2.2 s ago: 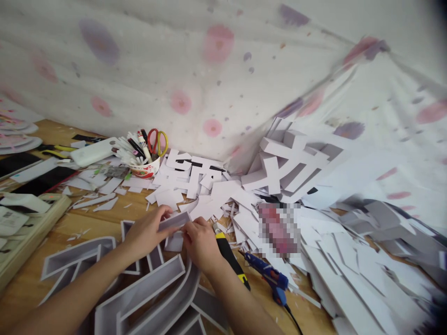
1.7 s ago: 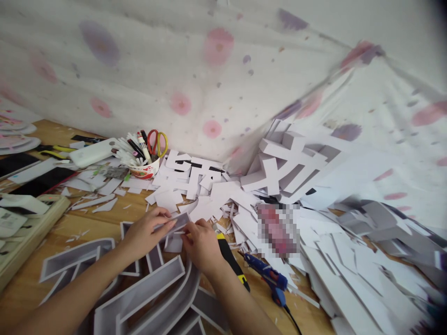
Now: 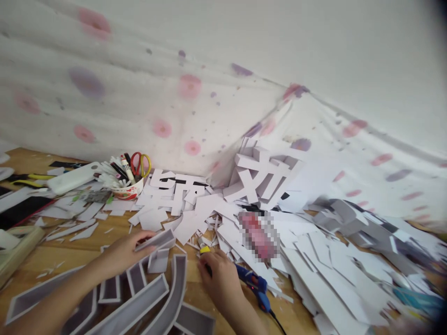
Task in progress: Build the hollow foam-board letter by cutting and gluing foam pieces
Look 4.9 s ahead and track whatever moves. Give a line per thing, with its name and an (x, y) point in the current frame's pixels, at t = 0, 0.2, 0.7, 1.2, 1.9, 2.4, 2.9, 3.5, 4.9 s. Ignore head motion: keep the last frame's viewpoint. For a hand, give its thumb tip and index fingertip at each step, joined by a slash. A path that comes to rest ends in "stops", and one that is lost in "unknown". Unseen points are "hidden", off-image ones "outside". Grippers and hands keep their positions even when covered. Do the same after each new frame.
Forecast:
irregular pointed white foam scrap: (195, 218) (195, 218) (195, 218) (195, 218) (195, 218) (195, 218) (195, 218) (196, 202) (210, 211)
left hand: (153, 246)/(157, 236) (152, 254)/(157, 236) (132, 267)/(161, 238) (129, 262)/(155, 234) (125, 257)/(153, 230) (123, 251)/(153, 226) (122, 255)/(151, 231) (181, 231)/(176, 217) (201, 210)/(199, 219)
right hand: (203, 263)/(199, 267) (203, 273)/(197, 278) (269, 247)/(269, 250) (255, 260)/(252, 255) (265, 236)/(266, 236) (207, 220)/(214, 210) (201, 222)/(205, 218) (201, 214)/(205, 213) (213, 224)/(214, 221)

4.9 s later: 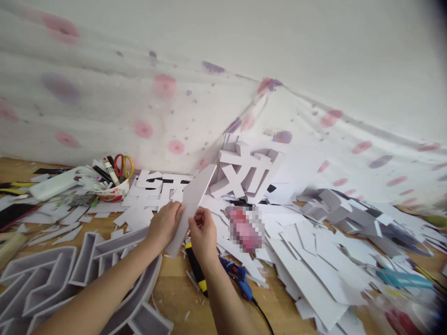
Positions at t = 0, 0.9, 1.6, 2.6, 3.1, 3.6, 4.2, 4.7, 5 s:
hollow foam-board letter: (87, 277) (87, 277) (91, 285) (103, 271) (103, 270) (84, 263) (82, 266) stops
irregular pointed white foam scrap: (190, 207) (176, 230) (178, 276) stops
long rectangular white foam strip: hidden hidden hidden hidden hidden (276, 219) (249, 214) (182, 251) (210, 270)
left hand: (181, 206)/(180, 215) (151, 215)/(148, 214) (118, 255)/(130, 230) (118, 256)/(133, 231) (120, 250)/(131, 227) (109, 229)/(117, 212) (136, 226)/(137, 206) unknown
right hand: (190, 218)/(192, 215) (197, 239)/(191, 230) (191, 259)/(186, 244) (259, 210)/(261, 211) (272, 218)/(270, 220) (288, 216)/(283, 211) (251, 238)/(234, 231) (186, 305)/(168, 302) (254, 291)/(240, 287)

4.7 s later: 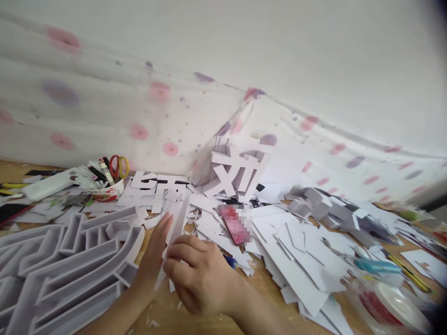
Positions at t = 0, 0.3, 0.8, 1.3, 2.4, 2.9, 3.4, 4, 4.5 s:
long rectangular white foam strip: (175, 234) (199, 252) (192, 189) (130, 249) (112, 262) (113, 260) (113, 257) (96, 251) hidden
smartphone with pink screen: (235, 224) (235, 224) (235, 223) (236, 222) (258, 226) stops
right hand: (177, 276)/(162, 275) (233, 258)/(221, 255) (235, 239)/(247, 217) (238, 233)/(251, 214) (262, 233)/(272, 226) (252, 231)/(271, 221) (259, 257)/(260, 248) (213, 286)/(210, 271) (196, 278)/(188, 258)

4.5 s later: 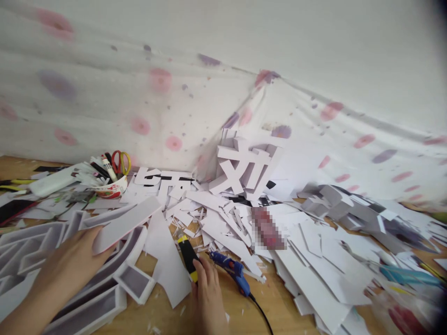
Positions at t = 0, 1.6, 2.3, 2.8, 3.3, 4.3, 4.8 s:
hollow foam-board letter: (66, 256) (66, 256) (66, 256) (50, 290) (62, 279) (125, 233) (133, 225)
black and yellow utility knife: (191, 259) (191, 224) stops
long rectangular white foam strip: hidden (144, 331) outside outside outside outside outside

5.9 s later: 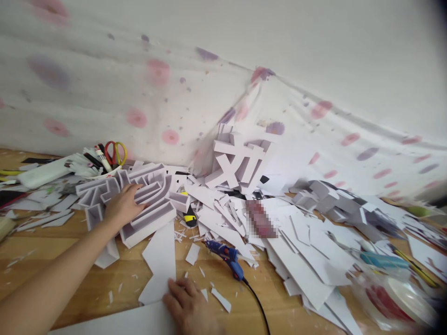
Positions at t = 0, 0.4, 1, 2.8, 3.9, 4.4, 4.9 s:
black and yellow utility knife: (189, 213) (189, 213) (189, 213) (189, 213) (189, 213) (191, 206) (200, 193)
long rectangular white foam strip: (129, 323) (119, 325) (102, 328) (101, 315) hidden hidden (112, 312)
left hand: (147, 198)/(142, 186) (150, 218)/(148, 201) (169, 286)/(169, 254) (141, 334)/(159, 315) unknown
right hand: outside/(162, 300) outside/(162, 289) outside/(160, 293) outside/(160, 314) (243, 221)/(242, 226) (188, 218)/(191, 200) (202, 196)/(200, 194)

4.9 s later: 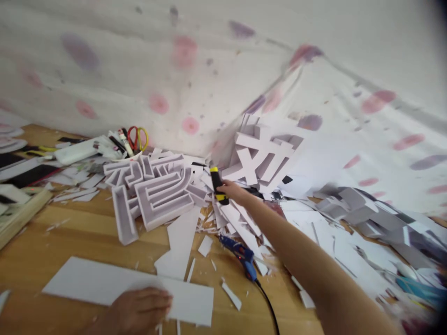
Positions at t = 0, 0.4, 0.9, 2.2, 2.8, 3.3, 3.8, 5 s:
black and yellow utility knife: (219, 186) (239, 219) (189, 274) (182, 263) (182, 263) (181, 264) (181, 264) (246, 239)
left hand: (155, 327)/(175, 317) (157, 320)/(174, 314) (140, 324)/(177, 302) (159, 318)/(176, 304) (158, 317)/(174, 303) (157, 318)/(177, 305) (157, 321)/(179, 307) (155, 317)/(174, 306)
right hand: (218, 189)/(216, 187) (239, 219)/(233, 213) (177, 313)/(191, 264) (179, 280)/(181, 244) (178, 280)/(181, 244) (178, 280)/(182, 244) (178, 281)/(181, 245) (243, 249)/(239, 228)

